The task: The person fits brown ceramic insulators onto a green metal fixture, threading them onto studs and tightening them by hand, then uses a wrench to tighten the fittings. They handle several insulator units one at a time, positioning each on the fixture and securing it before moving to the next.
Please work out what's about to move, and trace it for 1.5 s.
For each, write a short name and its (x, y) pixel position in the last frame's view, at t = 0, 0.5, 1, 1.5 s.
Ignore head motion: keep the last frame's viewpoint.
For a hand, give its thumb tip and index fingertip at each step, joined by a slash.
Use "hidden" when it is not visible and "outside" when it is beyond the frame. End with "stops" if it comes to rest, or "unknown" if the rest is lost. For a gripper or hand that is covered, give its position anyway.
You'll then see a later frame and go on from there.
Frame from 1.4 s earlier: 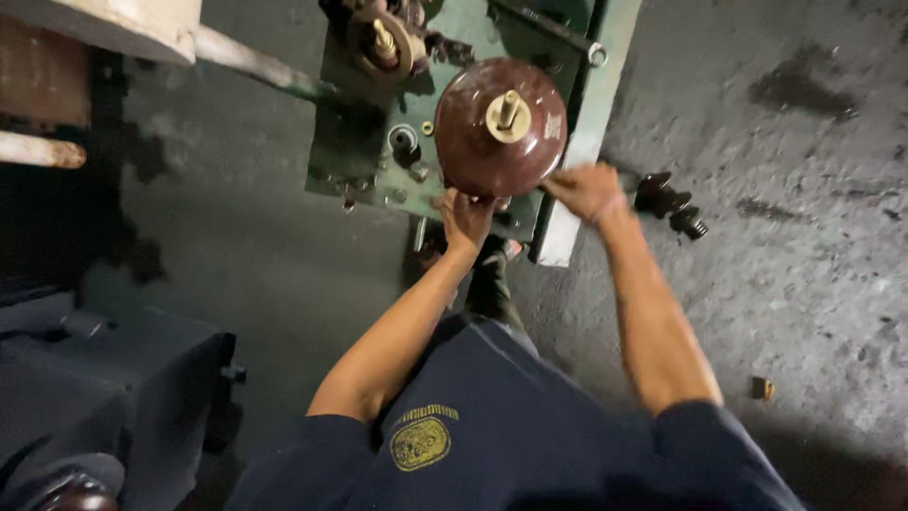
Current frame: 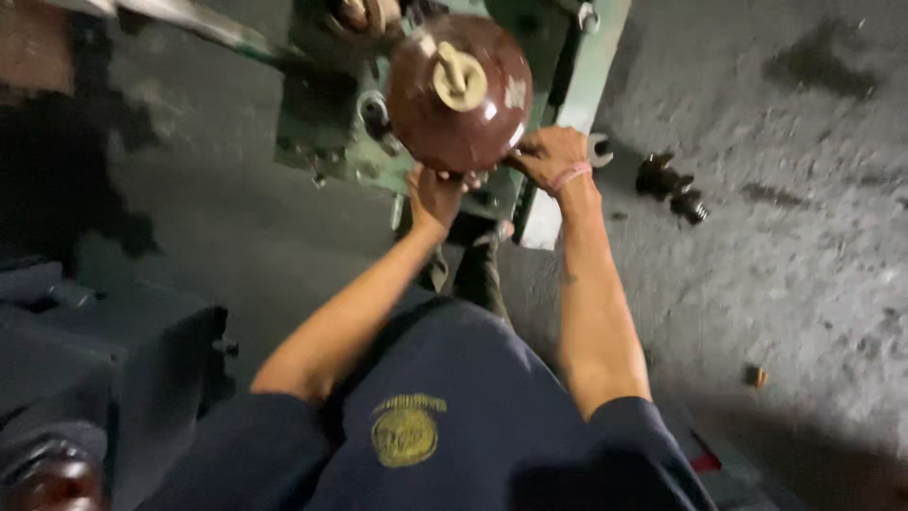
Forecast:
steel open-ended wrench: (556, 152) (574, 164) (560, 116) (547, 164)
left hand: (469, 168)/(467, 169) (428, 210)/(410, 186) (378, 186)/(377, 176) (418, 116)/(428, 93)
right hand: (505, 163)/(521, 162) (526, 152)/(552, 171) (509, 116)/(538, 130) (513, 135)/(531, 161)

